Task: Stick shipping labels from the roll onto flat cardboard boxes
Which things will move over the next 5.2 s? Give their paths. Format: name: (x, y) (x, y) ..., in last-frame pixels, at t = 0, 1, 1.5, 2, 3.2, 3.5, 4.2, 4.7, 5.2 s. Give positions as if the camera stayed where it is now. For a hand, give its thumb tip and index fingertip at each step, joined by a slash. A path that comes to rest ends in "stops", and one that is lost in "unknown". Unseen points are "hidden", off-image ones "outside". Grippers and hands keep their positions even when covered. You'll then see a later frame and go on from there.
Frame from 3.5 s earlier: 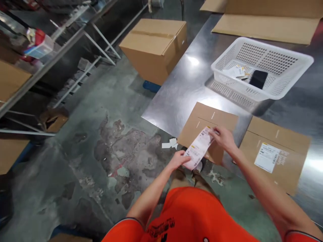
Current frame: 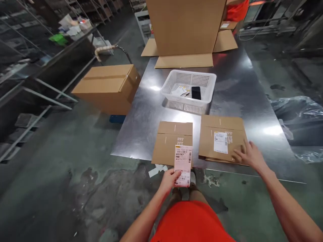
strip of shipping labels: (183, 165) (162, 180) (155, 157) (183, 169) (153, 174) (157, 158) (186, 165) (169, 170) (154, 184)
flat cardboard box: (173, 142) (173, 142) (175, 141) hidden (217, 137) (217, 137) hidden hidden hidden
flat cardboard box: hidden hidden hidden (172, 141) (172, 141) (175, 141) (225, 136) stops
white shipping label: hidden (172, 145) (173, 146) hidden (214, 139) (214, 139) hidden hidden hidden
white shipping label: hidden hidden hidden hidden (175, 143) (222, 138) stops
left hand: (184, 169)/(183, 174) (159, 182)/(161, 186) (154, 162)/(158, 162) (181, 173)/(183, 178) (150, 176)/(153, 176) (154, 160)/(157, 162) (182, 169)/(184, 172) (166, 165)/(163, 171) (151, 183)/(155, 184)
right hand: (233, 147)/(240, 136) (170, 141)/(174, 132) (187, 146)/(193, 142) unknown

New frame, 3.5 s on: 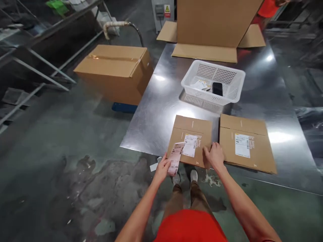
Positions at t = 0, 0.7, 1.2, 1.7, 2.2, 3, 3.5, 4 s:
strip of shipping labels: (175, 159) (213, 171) (192, 174) (171, 187) (170, 163) (252, 162) (238, 167) outside
flat cardboard box: (191, 141) (247, 142) (247, 142) (247, 142) (247, 142) hidden hidden hidden
flat cardboard box: hidden (188, 142) (188, 142) (188, 142) (190, 143) (285, 147) (305, 141) hidden
white shipping label: hidden hidden hidden (181, 147) (188, 149) (294, 151) (301, 143) hidden
left hand: (172, 161)/(174, 162) (212, 176)/(209, 178) (189, 168)/(184, 174) (170, 186)/(172, 186) (171, 165)/(172, 165) (255, 160)/(253, 162) (237, 167)/(233, 166) outside
right hand: (202, 146)/(209, 141) (241, 156)/(239, 142) (194, 161)/(195, 164) (180, 148)/(182, 138) (205, 152)/(210, 144) unknown

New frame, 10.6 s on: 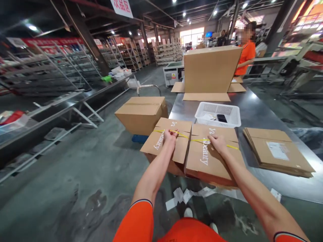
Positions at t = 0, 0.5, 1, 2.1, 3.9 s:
yellow packing strap: (191, 139) (194, 140) (222, 144) (222, 144) (218, 142)
left hand: (170, 129)/(168, 130) (173, 130)/(172, 131) (228, 166)/(228, 153) (224, 165)/(221, 153) (227, 164)/(223, 151)
right hand: (209, 135)/(213, 142) (207, 136)/(210, 141) (234, 154)/(225, 149) (229, 159)/(228, 159) (233, 154)/(227, 155)

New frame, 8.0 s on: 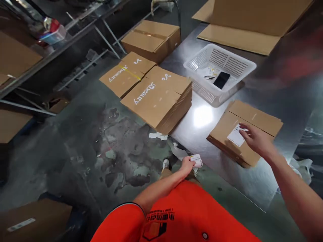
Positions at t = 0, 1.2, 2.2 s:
strip of shipping labels: hidden (103, 131) (114, 106)
right hand: (239, 131)/(237, 125) (100, 116)/(110, 121) (133, 114)/(136, 102)

